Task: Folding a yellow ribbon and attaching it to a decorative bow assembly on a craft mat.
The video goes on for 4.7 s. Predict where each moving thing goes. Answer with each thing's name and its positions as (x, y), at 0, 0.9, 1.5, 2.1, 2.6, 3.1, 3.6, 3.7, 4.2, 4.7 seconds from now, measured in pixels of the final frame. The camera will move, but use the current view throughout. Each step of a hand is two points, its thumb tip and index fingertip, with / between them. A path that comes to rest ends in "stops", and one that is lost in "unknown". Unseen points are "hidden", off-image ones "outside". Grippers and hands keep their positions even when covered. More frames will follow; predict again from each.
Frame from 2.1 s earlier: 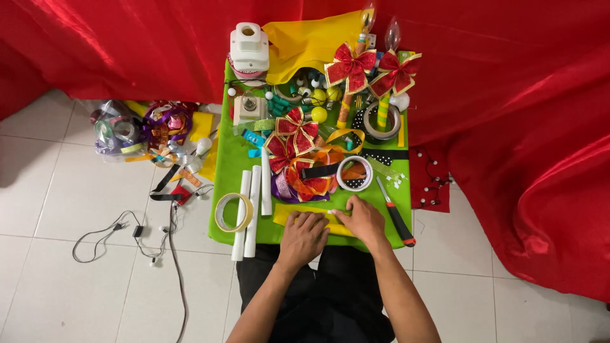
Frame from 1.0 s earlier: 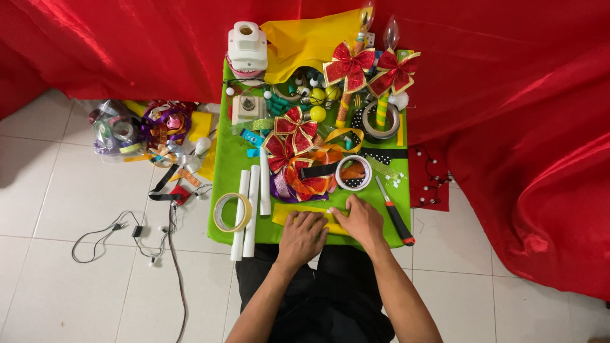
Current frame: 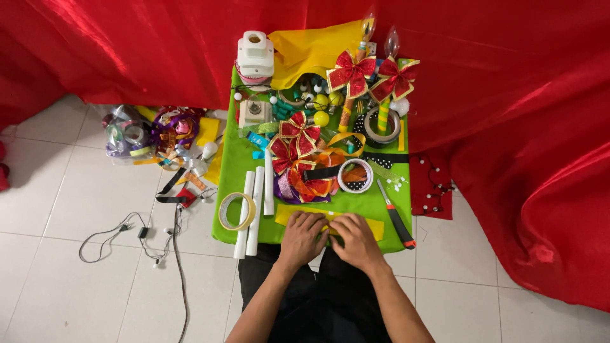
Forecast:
yellow fabric strip: (330, 220) (321, 202) (313, 207) (312, 207) (311, 208) (312, 208) (311, 208) (311, 209) (313, 209) (318, 211)
small white tape backing piece: (331, 213) (331, 200) (322, 211) (322, 212) (321, 212) (323, 212) (325, 210) (326, 210) (365, 196) (401, 184)
left hand: (328, 227)/(328, 222) (318, 209)/(322, 203) (319, 212)/(319, 207) (324, 211)/(320, 210) stops
right hand: (332, 238)/(330, 226) (323, 219)/(326, 211) (327, 210)/(328, 205) (325, 212)/(324, 209) (326, 211)/(324, 209) (329, 209)/(326, 210) (328, 214)/(330, 209) (326, 214)/(328, 209) (331, 210)/(331, 210) (401, 187)/(400, 185)

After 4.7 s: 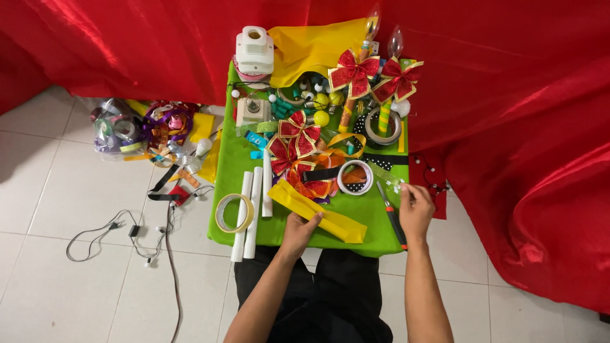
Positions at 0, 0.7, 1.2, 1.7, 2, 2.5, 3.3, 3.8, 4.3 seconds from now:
left hand: (323, 214)/(321, 213) (322, 215)/(321, 212) (318, 214)/(317, 205) (319, 208)/(313, 195) (317, 208)/(312, 192) (315, 208)/(310, 191) (310, 204)/(308, 192) stops
right hand: (401, 188)/(401, 187) (348, 216)/(347, 207) (357, 219)/(353, 215) (335, 232)/(336, 226) (337, 234)/(339, 231) (342, 229)/(342, 228) (322, 233)/(319, 229) (332, 231)/(331, 221) (334, 228)/(335, 219)

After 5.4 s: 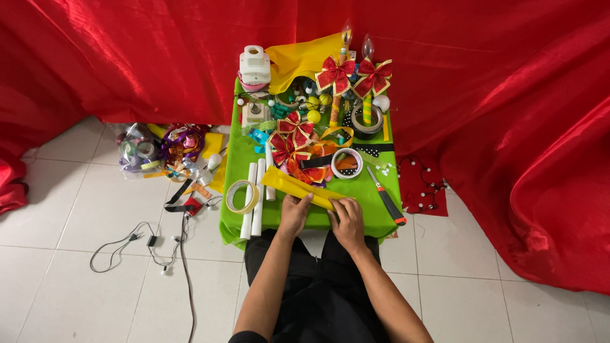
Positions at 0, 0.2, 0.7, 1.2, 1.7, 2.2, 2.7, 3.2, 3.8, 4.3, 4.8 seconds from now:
right hand: (328, 210)/(330, 198) (328, 210)/(332, 200) (327, 211)/(330, 202) (324, 211)/(329, 198) (288, 203)/(297, 187) (277, 206)/(278, 179) (317, 208)/(319, 195) (335, 213)/(338, 205) (344, 212)/(347, 194) (369, 200)/(348, 194) (368, 200)/(346, 200)

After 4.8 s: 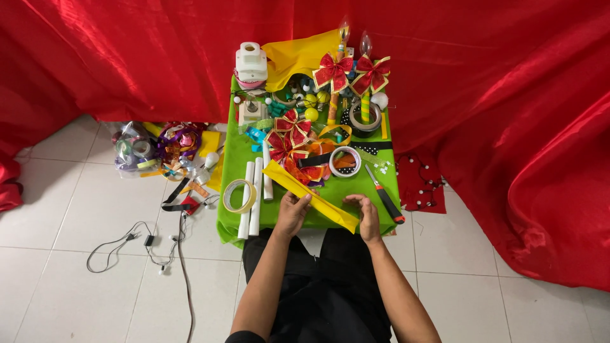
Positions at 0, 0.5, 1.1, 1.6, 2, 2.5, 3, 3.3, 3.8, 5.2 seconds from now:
yellow fabric strip: (311, 197) (310, 200) (308, 202) (299, 204) (300, 202) (306, 195) (317, 198) stops
left hand: (312, 193)/(306, 189) (310, 196)/(306, 190) (309, 197)/(305, 190) (302, 193)/(300, 191) (301, 192)/(299, 190) (308, 191)/(310, 183) (325, 208)/(326, 200) (325, 202)/(330, 200) (325, 203)/(331, 199) (323, 215)/(319, 196)
right hand: (369, 198)/(346, 198) (368, 198)/(344, 200) (367, 198)/(344, 200) (365, 198)/(343, 201) (351, 200)/(340, 201) (333, 213)/(333, 200) (344, 209)/(343, 200) (341, 206)/(339, 199) (324, 214)/(330, 198) (327, 224)/(335, 202)

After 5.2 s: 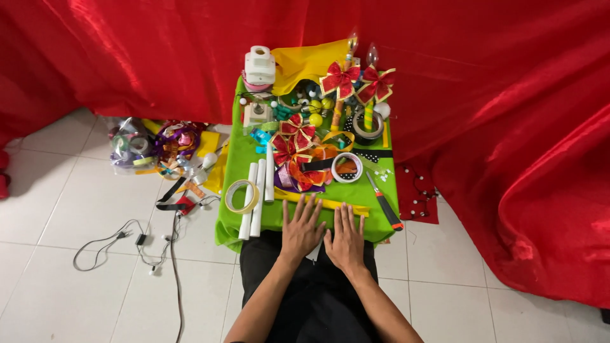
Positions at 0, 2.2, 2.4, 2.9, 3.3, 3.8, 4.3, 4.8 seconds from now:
yellow fabric strip: (321, 203) (323, 203) (324, 204) (325, 205) (355, 204) (335, 222) (333, 223) (335, 229)
left hand: (325, 220)/(321, 201) outside (344, 290)/(353, 279) (323, 210)/(328, 199) (348, 226)/(349, 207) (343, 224)/(333, 203) (338, 224)/(332, 205) (341, 226)/(326, 211)
right hand: (327, 230)/(336, 208) (326, 230)/(338, 207) (327, 233)/(340, 209) (334, 235)/(342, 214) (340, 241)/(351, 215) (331, 251)/(326, 232) (330, 251)/(327, 231) (332, 251)/(331, 232)

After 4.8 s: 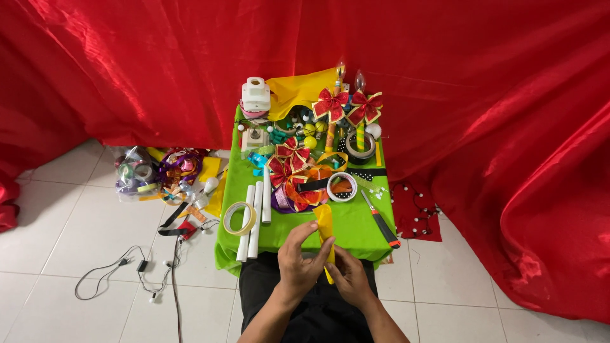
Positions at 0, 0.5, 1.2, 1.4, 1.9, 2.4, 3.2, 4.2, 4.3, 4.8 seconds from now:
yellow fabric strip: (328, 243) (329, 247) (331, 249) (332, 250) (330, 251) (332, 251) (333, 252) (318, 256) (311, 252) (321, 251)
left hand: (331, 240)/(315, 225) (330, 243)/(306, 228) (326, 243)/(308, 215) (316, 243)/(307, 223) (313, 239)/(300, 222) (314, 243)/(310, 234) (312, 246)/(306, 235) (320, 254)/(328, 242) (318, 252)/(320, 241) (325, 263)/(324, 243)
right hand: (327, 265)/(326, 247) (333, 270)/(326, 250) (336, 267)/(331, 249) (337, 268)/(331, 250) (337, 267)/(333, 251) (338, 267)/(334, 250) (337, 268)/(333, 251) (333, 266)/(320, 259) (333, 263)/(326, 251) (326, 263)/(332, 241)

